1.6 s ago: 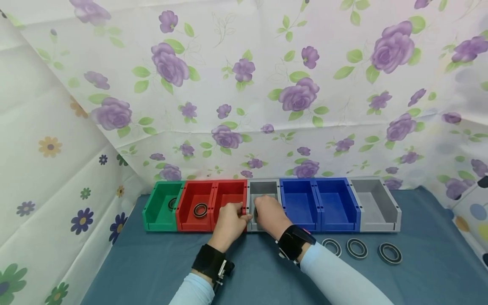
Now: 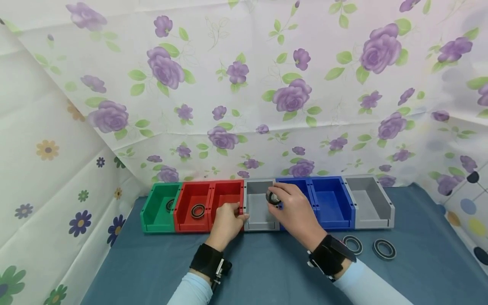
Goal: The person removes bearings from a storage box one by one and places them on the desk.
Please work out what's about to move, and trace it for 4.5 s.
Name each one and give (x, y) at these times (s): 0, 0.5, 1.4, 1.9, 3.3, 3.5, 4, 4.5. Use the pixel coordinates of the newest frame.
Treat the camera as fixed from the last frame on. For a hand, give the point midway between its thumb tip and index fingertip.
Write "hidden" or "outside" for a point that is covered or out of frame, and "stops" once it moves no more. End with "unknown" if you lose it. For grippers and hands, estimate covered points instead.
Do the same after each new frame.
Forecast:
black and silver ball bearing: (274, 198) (291, 207) (303, 239) (299, 246) stops
right hand: (265, 197) (281, 206) (291, 235) (289, 243) (288, 238) (289, 229) (299, 205) (304, 202)

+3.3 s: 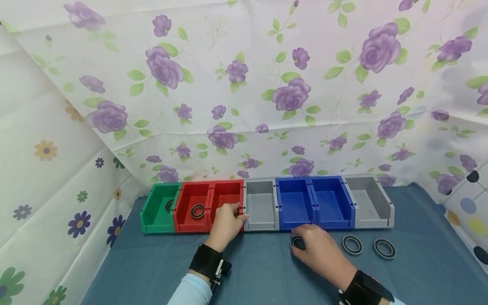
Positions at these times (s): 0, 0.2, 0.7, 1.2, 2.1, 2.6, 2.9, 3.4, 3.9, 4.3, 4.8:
left hand: (242, 208) (242, 208) (242, 208) (242, 208) (244, 210) (216, 194) (185, 189) (160, 197) (169, 205) stops
right hand: (287, 238) (289, 229) (299, 205) (304, 201) (308, 206) stops

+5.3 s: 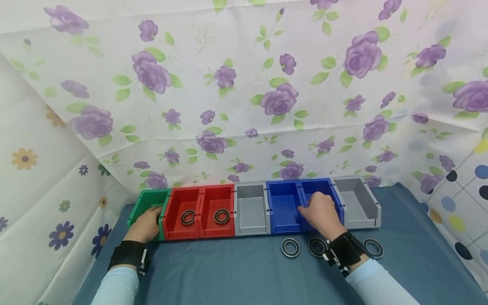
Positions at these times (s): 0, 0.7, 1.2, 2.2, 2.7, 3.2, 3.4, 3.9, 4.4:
black and silver ball bearing: (159, 215) (157, 213) (149, 202) (199, 205) (232, 226) (257, 244) (261, 247) (265, 253) (266, 252)
left hand: (164, 211) (159, 211) (157, 196) (204, 200) (236, 220) (260, 240) (264, 243) (266, 249) (266, 249)

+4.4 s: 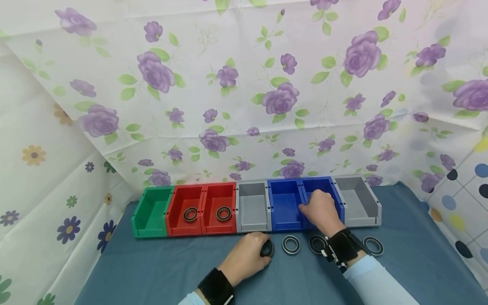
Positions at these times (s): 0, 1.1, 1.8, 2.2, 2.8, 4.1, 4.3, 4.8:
left hand: (267, 246) (261, 236) (202, 192) (186, 195) (191, 202) (196, 211) stops

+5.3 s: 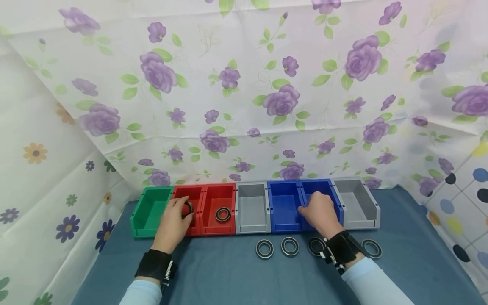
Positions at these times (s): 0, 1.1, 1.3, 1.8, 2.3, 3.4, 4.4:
black and silver ball bearing: (186, 209) (205, 209) (211, 214) (222, 227) (231, 240) (238, 249) (238, 248)
left hand: (190, 203) (211, 204) (216, 209) (228, 223) (236, 236) (240, 247) (241, 247)

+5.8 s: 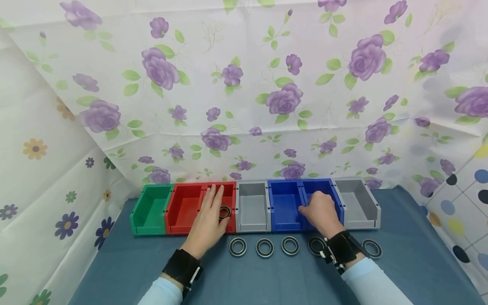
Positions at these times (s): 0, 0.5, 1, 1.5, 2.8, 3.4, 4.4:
black and silver ball bearing: (224, 213) (224, 213) (224, 213) (227, 211) (226, 211) (216, 201) (212, 212)

